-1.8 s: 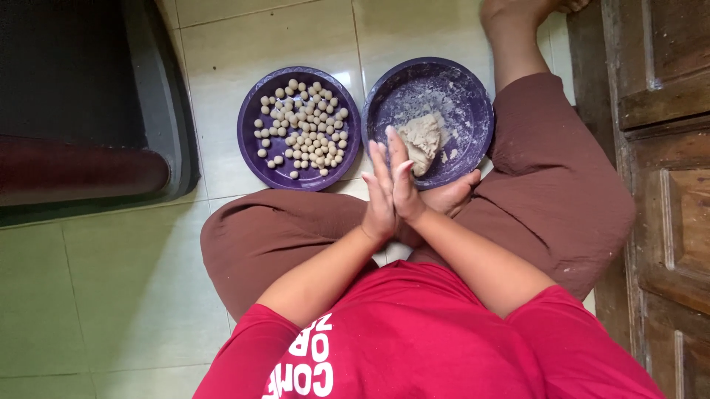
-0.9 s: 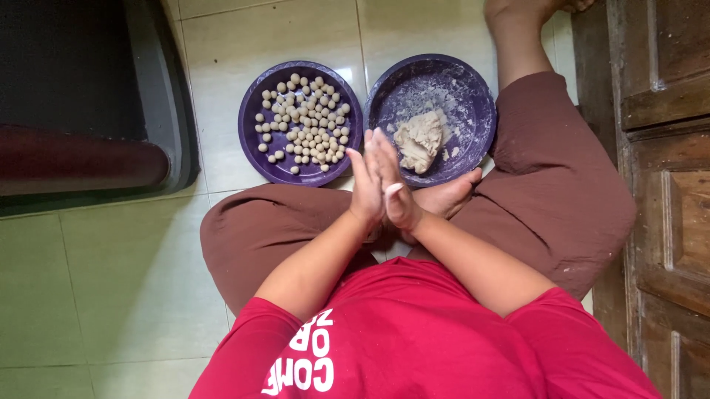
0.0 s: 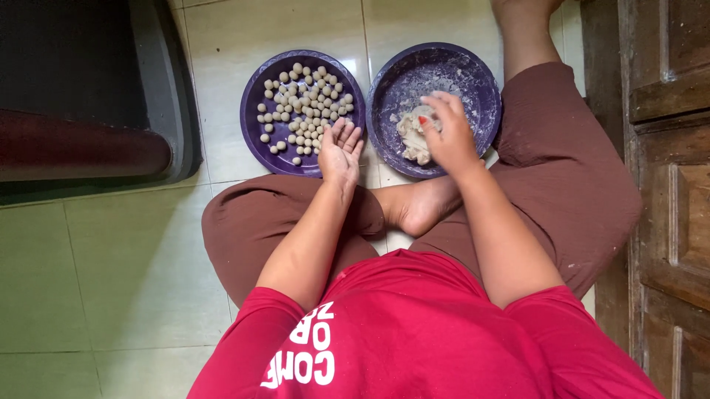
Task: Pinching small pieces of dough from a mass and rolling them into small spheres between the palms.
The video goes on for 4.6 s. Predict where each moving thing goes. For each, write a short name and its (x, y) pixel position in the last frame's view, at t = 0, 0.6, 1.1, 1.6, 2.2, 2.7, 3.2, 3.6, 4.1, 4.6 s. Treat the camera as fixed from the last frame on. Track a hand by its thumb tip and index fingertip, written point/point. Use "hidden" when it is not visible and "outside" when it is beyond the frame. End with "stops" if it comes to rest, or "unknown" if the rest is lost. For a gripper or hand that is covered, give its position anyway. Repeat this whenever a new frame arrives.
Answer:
left hand: (325, 126)/(340, 118) (361, 132)/(370, 129) (371, 134)/(378, 131) (358, 128)/(395, 128) (351, 126)/(377, 115) (349, 141)/(384, 124) (358, 146)/(380, 129) (395, 161)/(387, 135) (399, 158)/(387, 130) (391, 153)/(376, 125)
right hand: (419, 120)/(420, 101) (425, 131)/(425, 123) (434, 131)/(431, 126) (386, 159)/(378, 149) (386, 145)/(378, 137) (392, 170)/(375, 126) (410, 151)/(391, 111) (412, 148)/(389, 107) (412, 147)/(390, 113) (407, 152)/(465, 143)

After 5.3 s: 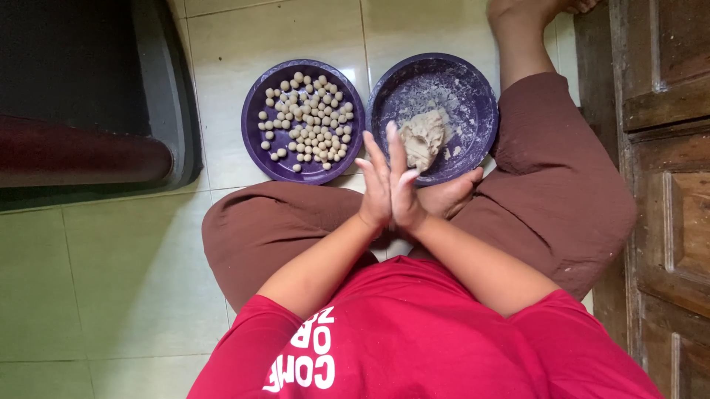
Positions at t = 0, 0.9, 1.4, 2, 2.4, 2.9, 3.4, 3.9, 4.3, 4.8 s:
left hand: (377, 165)/(380, 132) (376, 159)/(374, 129) (354, 159)/(362, 131) (368, 164)/(376, 134) (368, 162)/(373, 135) (345, 151)/(354, 126) (355, 147)/(395, 148) (292, 121)/(312, 109) (313, 124)/(328, 117) (358, 134)/(364, 132)
right hand: (405, 178)/(437, 144) (412, 177)/(404, 134) (420, 159)/(401, 120) (419, 156)/(405, 120) (417, 166)/(401, 126) (401, 178)/(385, 133) (377, 156)/(374, 126) (398, 139)/(398, 118) (421, 136)/(422, 115) (417, 148)/(423, 128)

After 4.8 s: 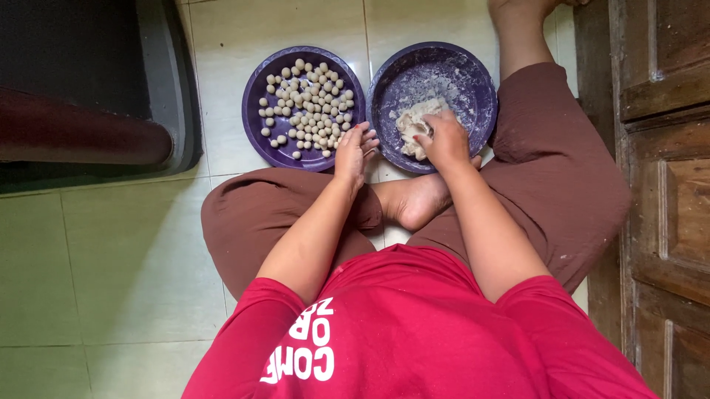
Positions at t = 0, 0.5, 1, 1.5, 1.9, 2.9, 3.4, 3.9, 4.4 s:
left hand: (358, 124)/(364, 122) (364, 129)/(370, 127) (369, 130)/(375, 129) (372, 134)/(378, 132) (374, 132)/(381, 131) (352, 128)/(383, 120) (369, 131)/(379, 117) (361, 133)/(393, 120) (359, 138)/(384, 117)
right hand: (417, 139)/(423, 119) (432, 127)/(434, 122) (428, 128)/(437, 121) (419, 125)/(426, 118) (415, 136)/(417, 129) (376, 166)/(373, 158) (381, 144)/(377, 145) (379, 181)/(362, 134) (408, 157)/(390, 110)

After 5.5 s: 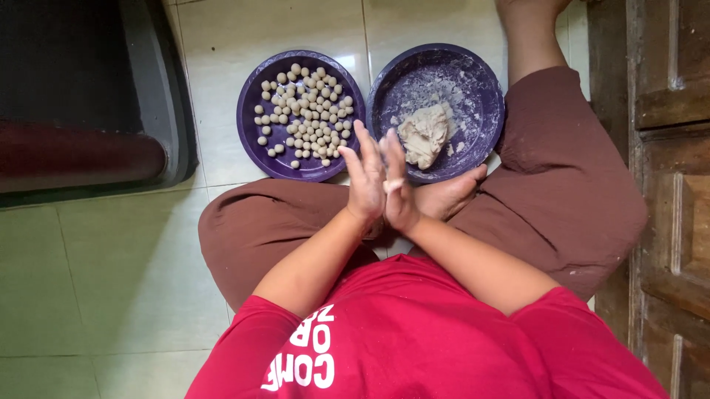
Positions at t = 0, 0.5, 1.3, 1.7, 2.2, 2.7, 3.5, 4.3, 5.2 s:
right hand: (397, 185)/(384, 138) (394, 159)/(385, 119) (408, 145)/(402, 108) (410, 142)/(404, 106) (401, 177)/(384, 133) (403, 169)/(390, 128) (414, 154)/(403, 111) (402, 182)/(386, 134) (404, 171)/(387, 124)

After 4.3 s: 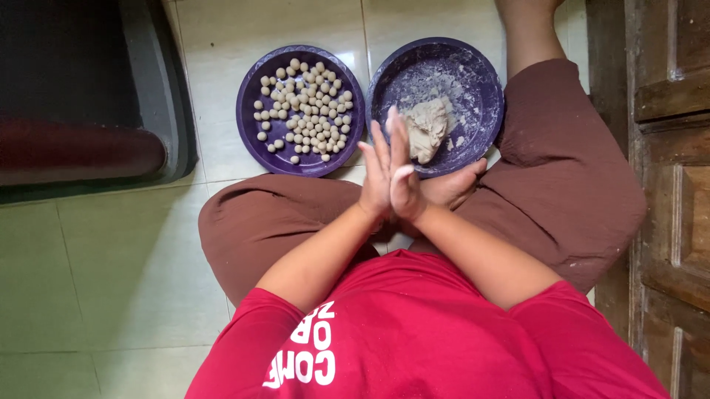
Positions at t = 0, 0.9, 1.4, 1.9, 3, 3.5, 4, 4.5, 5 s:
large lump of dough: (427, 127) (427, 127) (427, 127) (427, 127) (408, 123) stops
small dough ball: hidden hidden (392, 164) (346, 126) hidden hidden hidden hidden hidden
small piece of dough: hidden hidden hidden hidden hidden hidden hidden (379, 152) (372, 169)
left hand: (362, 144)/(373, 120) (357, 144)/(370, 120) (358, 134)/(398, 137) (314, 114)/(345, 106) (313, 108)/(327, 105) (319, 108)/(329, 107) (320, 110)/(329, 107) (344, 117)/(377, 111) (349, 130)/(384, 130)
right hand: (401, 178)/(384, 130) (403, 166)/(386, 120) (390, 131)/(386, 102) (419, 112)/(423, 96) (414, 134)/(422, 109) (416, 116)/(420, 101) (426, 121)/(430, 114) (384, 147)/(381, 146) (378, 175)/(376, 156)

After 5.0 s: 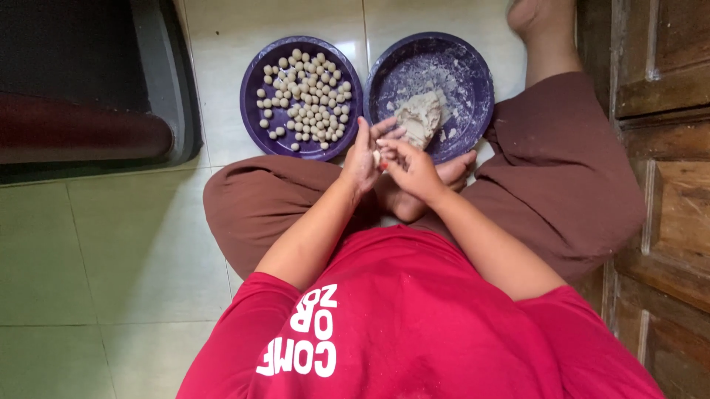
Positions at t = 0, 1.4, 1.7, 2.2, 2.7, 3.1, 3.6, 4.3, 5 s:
small piece of dough: (377, 158) (404, 149) (405, 147) (396, 139) (398, 136) (395, 150) (373, 154) hidden hidden
left hand: (356, 118)/(391, 119) (402, 152)/(401, 133) (404, 147)/(405, 138) (394, 139)/(395, 129) (395, 135)/(393, 129) (402, 153)/(397, 132) (354, 112)/(386, 108) (370, 126)/(394, 115) (371, 144)/(385, 121)
right hand: (384, 164)/(382, 145) (407, 148)/(403, 146) (411, 143)/(408, 141) (430, 127)/(435, 114) (412, 141)/(411, 112) (398, 164)/(394, 143) (371, 159)/(372, 150) (396, 163)/(385, 111) unknown

